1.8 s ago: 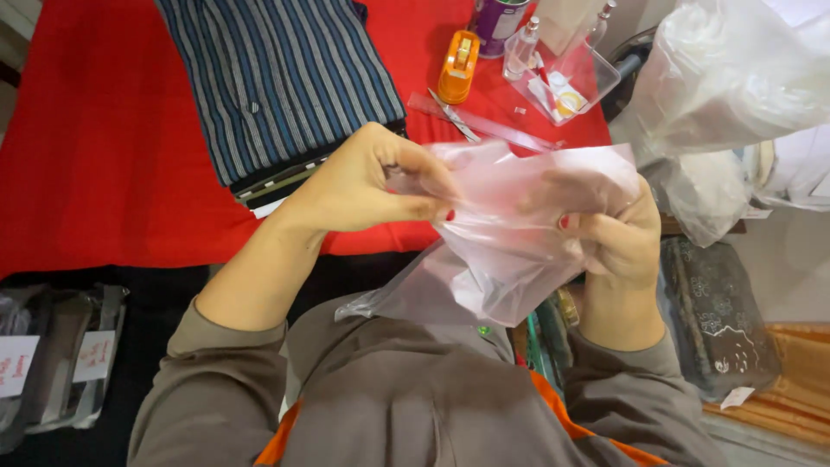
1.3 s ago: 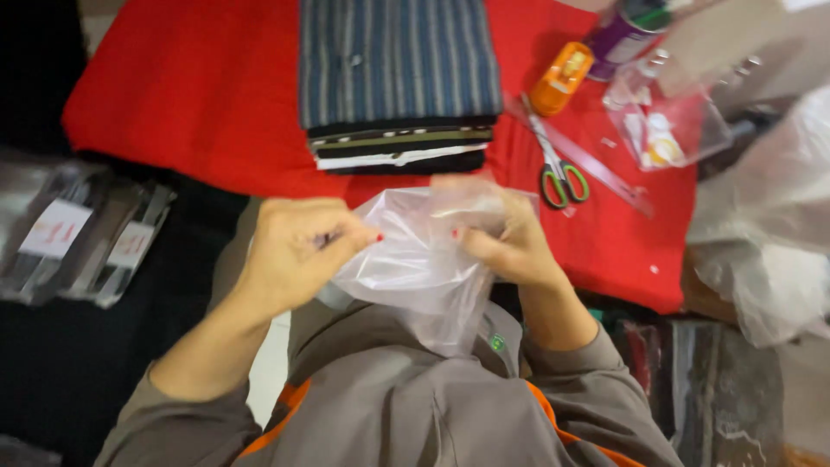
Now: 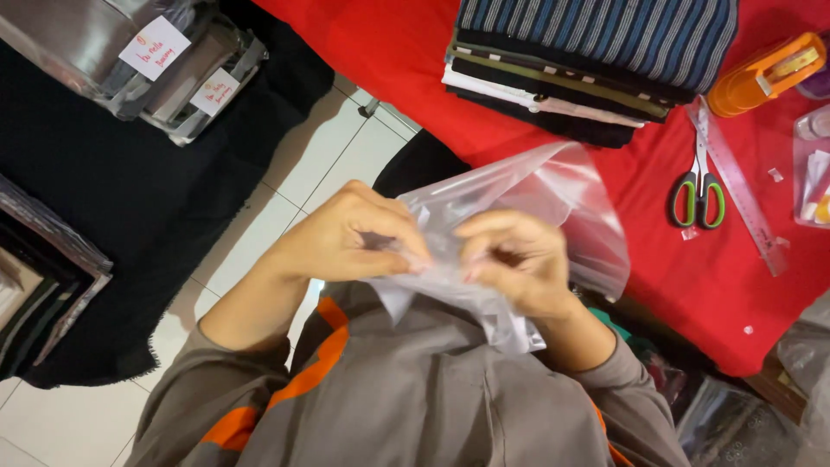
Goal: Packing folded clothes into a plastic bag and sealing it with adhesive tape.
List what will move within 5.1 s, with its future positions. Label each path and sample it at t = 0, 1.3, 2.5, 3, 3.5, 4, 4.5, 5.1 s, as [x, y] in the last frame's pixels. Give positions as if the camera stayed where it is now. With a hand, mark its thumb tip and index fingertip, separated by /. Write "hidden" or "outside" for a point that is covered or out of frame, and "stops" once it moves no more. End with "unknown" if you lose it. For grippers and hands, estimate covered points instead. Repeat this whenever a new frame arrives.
clear plastic bag: [512, 227] [514, 217] [521, 207] [505, 209] [507, 205] [508, 199] [523, 197] [538, 175]
stack of folded clothes with blue striped shirt on top: [590, 52] [590, 52] [590, 52] [608, 66] [637, 59] [680, 59] [804, 29] [804, 29]
left hand: [412, 267]/[418, 263] [454, 163]/[446, 159] [445, 158]/[445, 139] [443, 117]/[442, 74] [463, 117]/[479, 41] [446, 83]/[474, 22] [437, 110]/[460, 52] [451, 79]/[460, 62]
right hand: [478, 254]/[479, 230] [613, 244]/[615, 201] [648, 178]/[655, 155] [637, 183]/[635, 166] [612, 178]/[620, 162] [622, 178]/[637, 159] [665, 194]/[673, 165] [709, 183]/[714, 165]

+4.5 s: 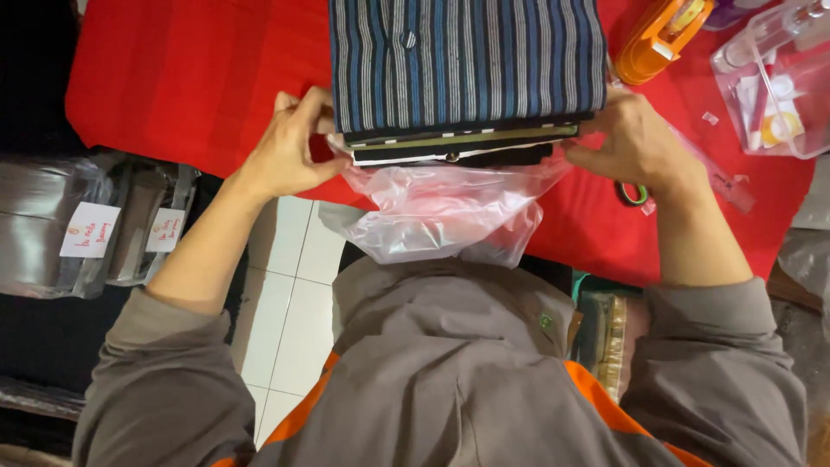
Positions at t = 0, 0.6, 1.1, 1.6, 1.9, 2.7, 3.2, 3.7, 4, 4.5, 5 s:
clear plastic bag: [447, 208] [449, 185] [457, 191] [454, 173] [456, 149] [449, 127] [436, 127] [440, 121] [438, 118] [441, 111] [445, 110]
stack of folded clothes with blue striped shirt on top: [467, 71] [467, 71] [467, 71] [467, 71] [467, 71] [467, 71] [467, 71] [467, 71] [467, 71] [467, 30] [484, 34]
left hand: [341, 166]/[333, 113] [332, 141]/[330, 126] [355, 130]/[371, 115] [335, 99]/[357, 102] [358, 66]/[354, 72] [337, 92]/[325, 75] [331, 54]/[327, 59] [340, 96]/[337, 82] [336, 93]/[332, 91] [324, 38]/[323, 44] [330, 81]/[331, 72]
right hand: [570, 152]/[563, 124] [604, 124]/[599, 108] [597, 143]/[576, 88] [598, 109]/[567, 87] [598, 61]/[582, 58] [556, 99]/[559, 80] [537, 24]/[549, 24] [550, 99]/[552, 81] [543, 74]/[553, 65] [546, 30]/[553, 22] [532, 77]/[542, 66]

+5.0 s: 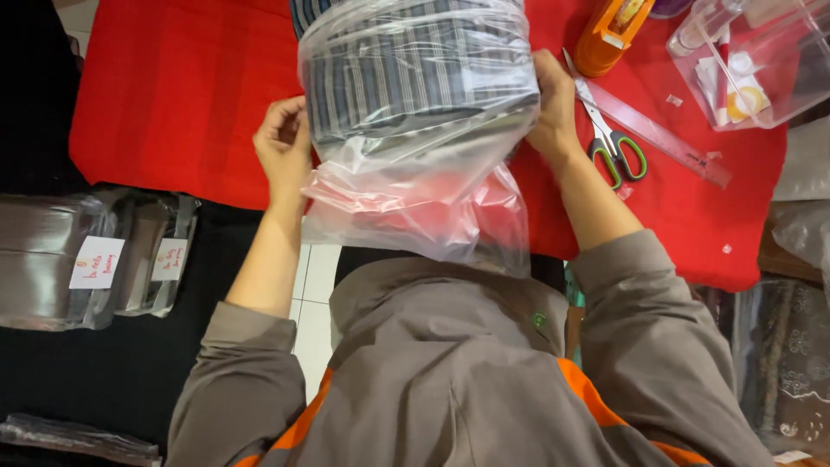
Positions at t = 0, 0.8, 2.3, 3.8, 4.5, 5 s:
clear plastic bag: [421, 130] [430, 131] [432, 125] [427, 99] [418, 100] [425, 86]
stack of folded clothes with blue striped shirt on top: [420, 71] [415, 78] [396, 82] [398, 81] [374, 88] [397, 72]
left hand: [308, 113]/[308, 104] [311, 58]/[312, 60] [313, 95]/[310, 81] [309, 118]/[308, 110] [298, 112]/[293, 108] [290, 80]/[287, 81]
right hand: [502, 90]/[511, 79] [518, 73]/[521, 53] [521, 73]/[518, 61] [521, 18]/[523, 12] [513, 57]/[517, 49] [518, 41]/[525, 26]

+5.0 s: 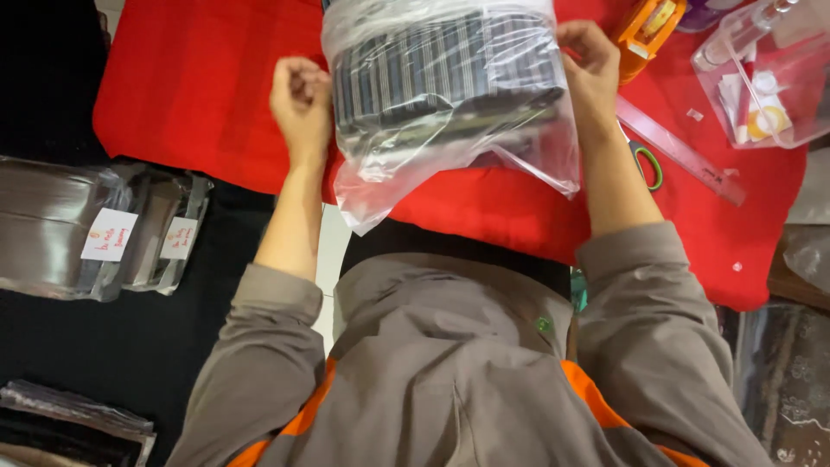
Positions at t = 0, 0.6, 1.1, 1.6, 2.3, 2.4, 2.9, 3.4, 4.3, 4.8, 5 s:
clear plastic bag: [451, 88] [443, 87] [440, 82] [445, 84] [448, 72] [449, 72] [446, 84] [448, 82] [451, 97] [450, 74] [450, 62]
stack of folded clothes with blue striped shirt on top: [445, 67] [439, 71] [438, 68] [443, 75] [447, 63] [448, 62] [441, 39] [443, 30] [444, 45] stops
left hand: [319, 72]/[315, 73] [330, 92]/[327, 87] [323, 84]/[318, 74] [330, 78]/[328, 77] [331, 71]/[331, 57] [329, 72]/[329, 49] [325, 76]/[327, 72] [338, 70]/[328, 59] [322, 43]/[319, 30] [314, 9]/[308, 10] [336, 54]/[332, 34]
right hand: [546, 51]/[555, 36] [541, 56]/[544, 50] [552, 53]/[550, 40] [546, 58]/[547, 51] [556, 36]/[555, 11] [544, 36]/[540, 14] [530, 39]/[540, 41] [538, 30]/[545, 27] [564, 19]/[562, 5] outside [529, 25]/[536, 9]

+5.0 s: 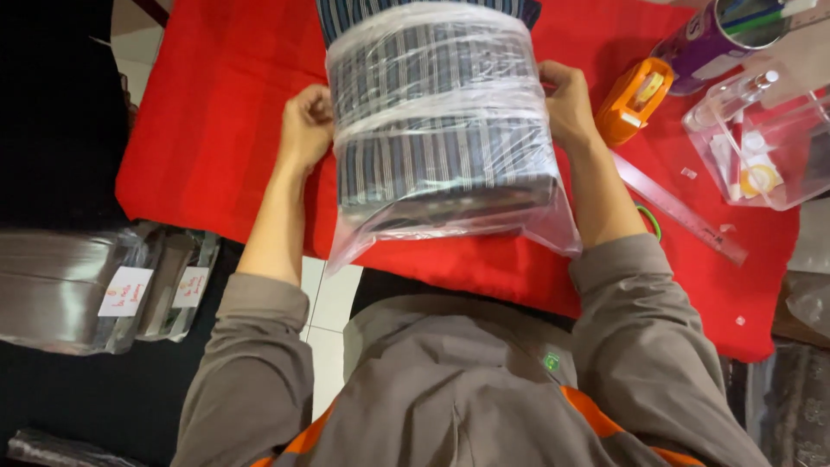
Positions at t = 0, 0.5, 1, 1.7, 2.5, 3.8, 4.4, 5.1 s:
clear plastic bag: [444, 127] [436, 136] [436, 142] [433, 149] [429, 150] [434, 141] [431, 130] [429, 128]
stack of folded clothes with blue striped shirt on top: [438, 112] [438, 112] [438, 112] [438, 112] [428, 146] [431, 140] [432, 127] [423, 108]
left hand: [344, 123]/[341, 108] [330, 89]/[327, 86] [332, 140]/[328, 127] [320, 130]/[320, 124] [322, 121]/[318, 114] [334, 109]/[339, 106] [338, 105]/[347, 100] [340, 67]/[364, 81]
right hand: [510, 96]/[515, 83] [520, 61]/[533, 64] [522, 129]/[523, 112] [539, 115]/[538, 105] [517, 109]/[519, 104] [518, 92]/[521, 95] [495, 103]/[502, 95] [518, 73]/[483, 79]

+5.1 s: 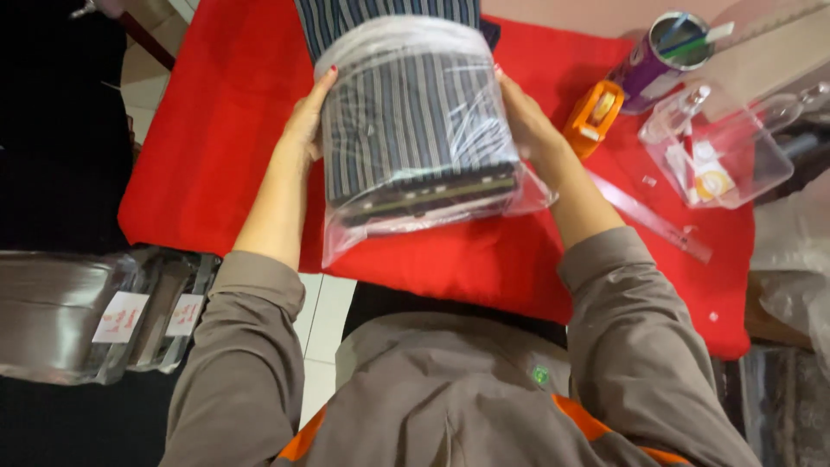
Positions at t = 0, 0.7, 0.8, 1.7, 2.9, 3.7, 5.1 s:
clear plastic bag: [418, 127] [426, 196] [425, 195] [445, 153] [414, 73] [424, 52] [422, 47]
stack of folded clothes with blue striped shirt on top: [411, 104] [356, 167] [354, 170] [383, 139] [460, 139] [455, 127] [455, 111]
left hand: [330, 70]/[353, 86] [339, 221]/[309, 226] [335, 234]/[309, 233] [262, 79]/[262, 87] [397, 237]/[400, 238] [363, 185]/[378, 177] [420, 177]/[400, 163]
right hand: [499, 71]/[467, 79] [408, 81]/[410, 97] [398, 83]/[380, 74] [481, 272]/[514, 211] [477, 73]/[473, 26] [408, 114]/[376, 92] [357, 152]/[359, 149]

